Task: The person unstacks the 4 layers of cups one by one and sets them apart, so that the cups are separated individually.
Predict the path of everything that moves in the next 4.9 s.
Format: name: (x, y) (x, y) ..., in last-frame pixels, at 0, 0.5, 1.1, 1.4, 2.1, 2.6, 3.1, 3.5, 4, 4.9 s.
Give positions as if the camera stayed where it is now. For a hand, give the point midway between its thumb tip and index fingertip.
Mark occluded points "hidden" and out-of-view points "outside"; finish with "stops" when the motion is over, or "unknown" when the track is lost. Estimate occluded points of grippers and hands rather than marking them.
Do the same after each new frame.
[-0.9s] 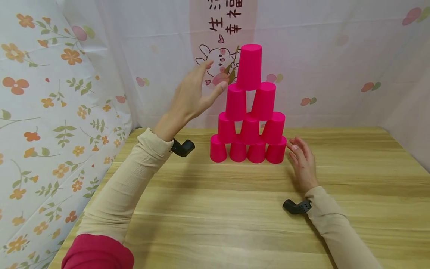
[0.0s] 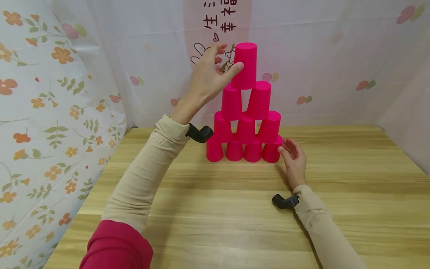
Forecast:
pink plastic cup: (245, 66) (245, 65) (245, 65) (245, 62) (215, 56) (187, 77) (170, 108) (172, 129) (175, 138) (174, 140)
left hand: (237, 54) (245, 57) (247, 60) (246, 58) (218, 53) (189, 74) (171, 106) (173, 128) (176, 136) (174, 122)
right hand: (287, 143) (281, 144) (277, 145) stops

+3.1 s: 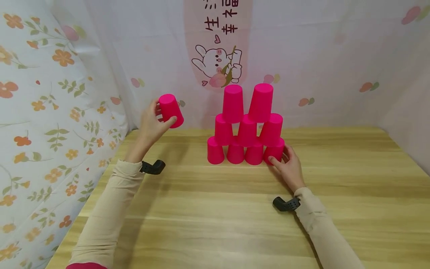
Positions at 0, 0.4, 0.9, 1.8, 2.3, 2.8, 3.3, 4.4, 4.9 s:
pink plastic cup: (171, 111) (172, 131) (175, 139) (179, 142) stops
pink plastic cup: (233, 104) (233, 104) (233, 104) (233, 104) (233, 104) (233, 104) (235, 104) (189, 112) (157, 128)
left hand: (172, 108) (174, 130) (177, 138) (175, 124) (204, 104) (222, 93) (238, 96) (190, 105) (157, 122)

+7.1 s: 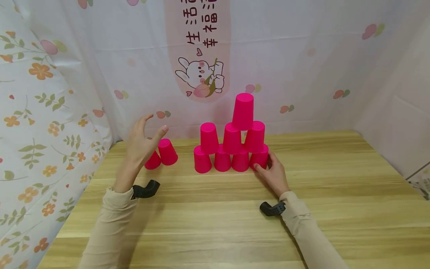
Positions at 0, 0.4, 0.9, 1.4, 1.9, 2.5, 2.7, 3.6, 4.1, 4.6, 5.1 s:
pink plastic cup: (243, 111) (243, 111) (243, 111) (243, 111) (242, 110) (233, 100) (224, 100) (169, 108) (145, 125) (127, 135) (123, 153)
left hand: (162, 121) (198, 102) (223, 92) (243, 96) (246, 100) (236, 90) (227, 90) (167, 98) (143, 115) (125, 127) (120, 145)

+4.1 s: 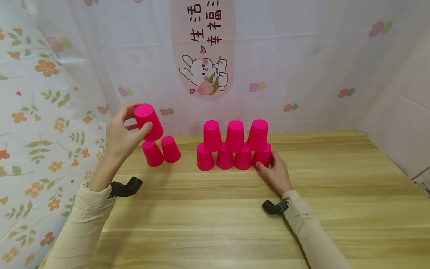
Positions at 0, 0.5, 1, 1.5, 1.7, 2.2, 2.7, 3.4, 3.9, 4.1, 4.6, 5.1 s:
pink plastic cup: (171, 149) (171, 149) (171, 149) (171, 149) (171, 149) (180, 147) stops
pink plastic cup: (153, 153) (153, 153) (153, 153) (153, 153) (153, 153) (162, 150) stops
pink plastic cup: (149, 123) (131, 132) (127, 150) (135, 158) (137, 158) (143, 155) stops
pink plastic cup: (212, 136) (212, 136) (212, 136) (212, 136) (212, 136) (212, 136) (212, 136) (212, 136) (212, 136) (212, 136) (214, 136) (203, 133)
left hand: (147, 113) (129, 124) (124, 142) (133, 152) (135, 152) (138, 151) (133, 139) (192, 118) (208, 116) (212, 119) (216, 124) (206, 122)

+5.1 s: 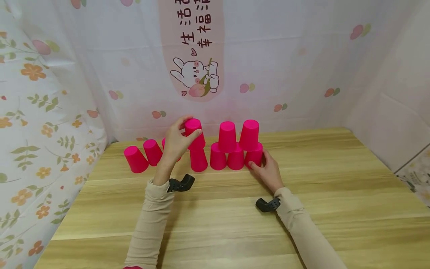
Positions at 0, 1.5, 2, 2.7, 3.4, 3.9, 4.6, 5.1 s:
pink plastic cup: (165, 146) (165, 146) (165, 146) (177, 149) stops
pink plastic cup: (153, 152) (153, 152) (153, 152) (159, 150) (164, 144) stops
pink plastic cup: (136, 159) (136, 159) (136, 159) (142, 155) (149, 145) stops
pink plastic cup: (195, 134) (113, 153) (113, 169) (125, 166) (145, 160) (158, 156) stops
left hand: (198, 124) (112, 140) (110, 159) (122, 158) (141, 160) (155, 170) (191, 137) (227, 121)

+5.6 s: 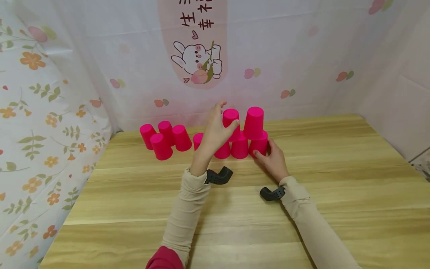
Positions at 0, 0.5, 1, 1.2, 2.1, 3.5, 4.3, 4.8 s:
pink plastic cup: (232, 125) (232, 125) (230, 124) (225, 121) (211, 119) (141, 128) (139, 143) (144, 146)
left hand: (233, 111) (233, 114) (231, 115) (227, 113) (212, 109) (137, 117) (135, 134) (141, 139)

